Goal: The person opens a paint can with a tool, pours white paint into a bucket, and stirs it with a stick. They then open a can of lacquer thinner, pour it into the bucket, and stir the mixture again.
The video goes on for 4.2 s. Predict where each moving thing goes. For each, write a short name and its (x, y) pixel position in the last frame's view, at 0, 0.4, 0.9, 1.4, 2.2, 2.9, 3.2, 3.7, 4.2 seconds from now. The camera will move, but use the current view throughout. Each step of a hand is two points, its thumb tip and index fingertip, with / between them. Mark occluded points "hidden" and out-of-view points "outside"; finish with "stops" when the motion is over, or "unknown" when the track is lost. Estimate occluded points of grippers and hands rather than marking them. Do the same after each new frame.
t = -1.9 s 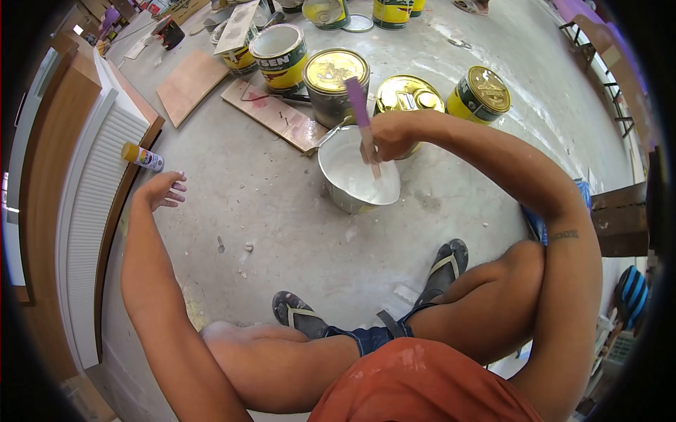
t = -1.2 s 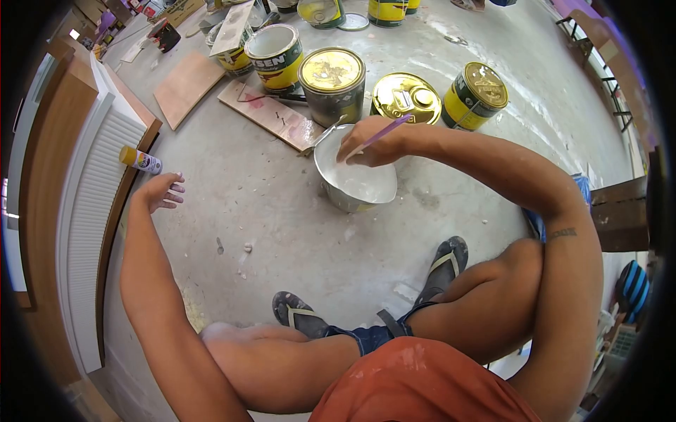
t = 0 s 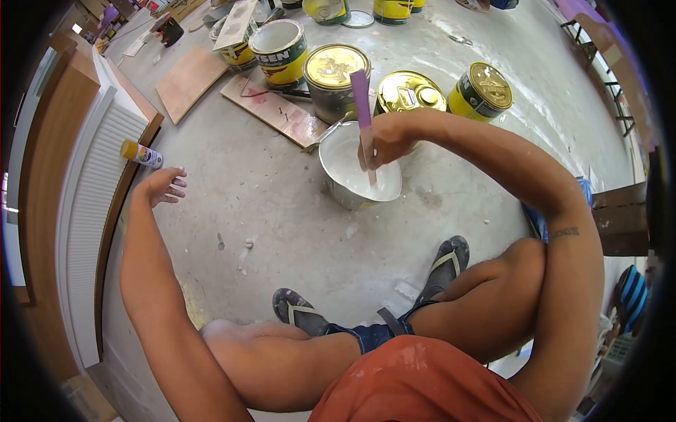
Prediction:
wooden stirring stick with purple end: (365, 129) (374, 139) (375, 137) (374, 137) (359, 132) (372, 136) (360, 132) stops
right hand: (374, 167)/(366, 169) (362, 168)/(350, 168) (365, 172)/(355, 174) (365, 172)/(356, 174) (369, 145)/(367, 143) (362, 165)/(352, 164) (371, 144)/(368, 144) (366, 148)/(361, 145) (372, 143)/(370, 143)

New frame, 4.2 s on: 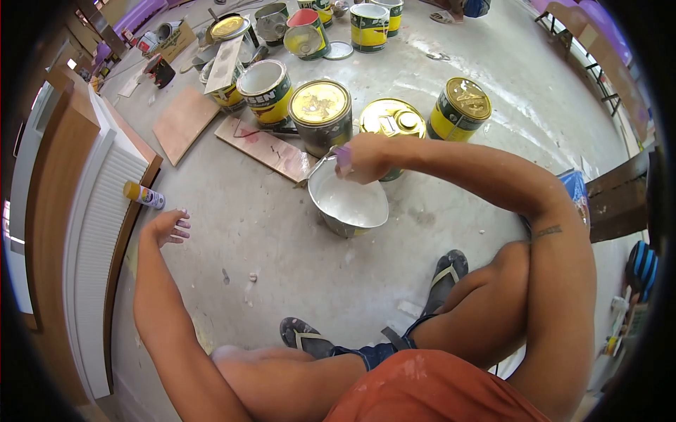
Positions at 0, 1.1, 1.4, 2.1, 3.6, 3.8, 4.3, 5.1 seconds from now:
wooden stirring stick with purple end: (343, 167) (357, 172) (344, 160) (351, 174) (345, 156) (358, 166) (358, 169) (348, 160)
right hand: (356, 174)/(355, 174) (346, 191)/(338, 190) (359, 178)/(359, 179) (346, 184)/(343, 183) (364, 176)/(361, 175) (343, 195)/(336, 193) (345, 193)/(338, 194) (361, 185)/(355, 186)

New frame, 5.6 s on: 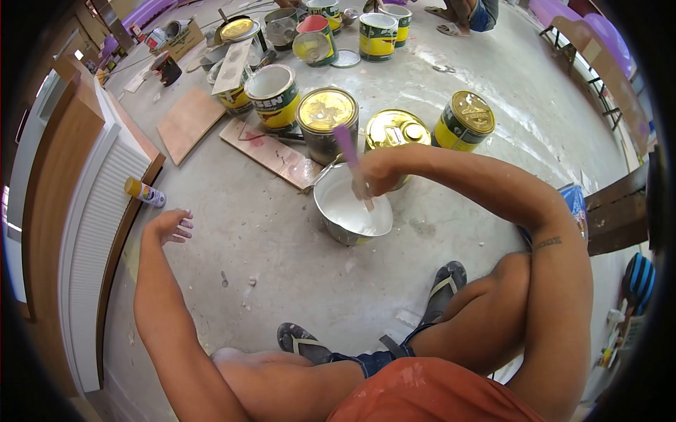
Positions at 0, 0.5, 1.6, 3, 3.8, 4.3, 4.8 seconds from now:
wooden stirring stick with purple end: (356, 169) (355, 169) (352, 171) (388, 115) (392, 112) (395, 109) (397, 108)
right hand: (369, 194)/(361, 198) (367, 196)/(362, 199) (369, 191)/(362, 193) (377, 144)/(371, 145) (395, 108)/(386, 111) (399, 100)/(390, 105) (403, 95)/(394, 100)

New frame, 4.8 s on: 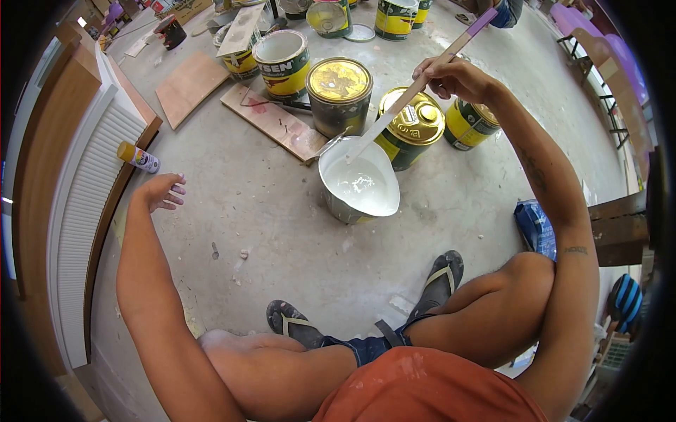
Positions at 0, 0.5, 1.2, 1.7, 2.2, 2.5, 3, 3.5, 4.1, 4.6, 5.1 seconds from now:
wooden stirring stick with purple end: (419, 84) (419, 84) (408, 88) (397, 85) (375, 97) (377, 100) (390, 98) (362, 125) (372, 156) stops
right hand: (427, 73)/(417, 76) (428, 73)/(417, 76) (409, 74)/(409, 86) (389, 70)/(397, 85) (361, 89)/(376, 104) (367, 85)/(380, 101) (388, 71)/(395, 90) (350, 153)/(341, 150) (358, 176)/(347, 175) (359, 172)/(347, 171) (360, 177)/(349, 178)

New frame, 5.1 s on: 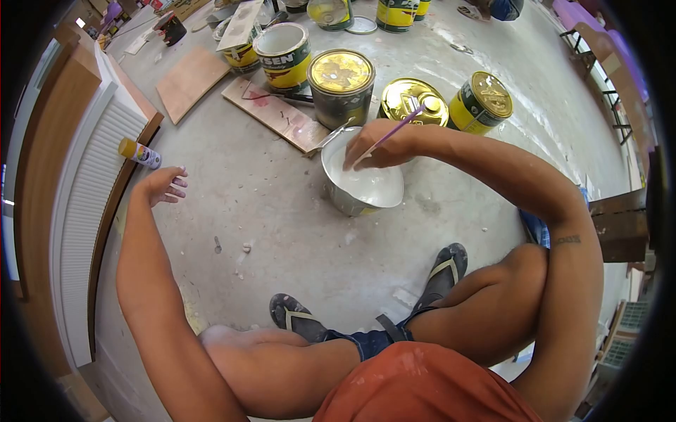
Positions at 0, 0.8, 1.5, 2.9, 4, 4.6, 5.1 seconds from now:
wooden stirring stick with purple end: (378, 143) (370, 136) (379, 149) (378, 144) (429, 58) (436, 51) (437, 51)
right hand: (363, 168)/(352, 169) (377, 157)/(367, 158) (372, 183)/(363, 185) (374, 176)/(364, 177) (457, 33)/(442, 37) (463, 28)/(448, 32) (465, 28)/(450, 31)

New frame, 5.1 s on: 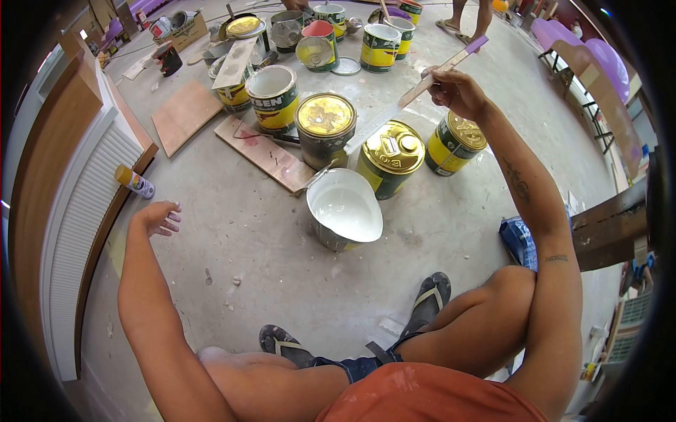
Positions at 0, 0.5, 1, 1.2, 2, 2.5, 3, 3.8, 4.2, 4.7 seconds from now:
wooden stirring stick with purple end: (412, 95) (413, 95) (410, 95) (408, 96) (361, 124) (348, 149) (348, 149) (322, 166) (343, 160) (360, 167)
right hand: (436, 71)/(423, 76) (435, 72)/(423, 76) (432, 72)/(420, 78) (430, 72)/(419, 77) (355, 149)/(352, 147) (391, 108)/(394, 128) (410, 109)/(407, 132) (323, 174)/(323, 174) (347, 186)/(348, 185) (357, 192)/(355, 194)

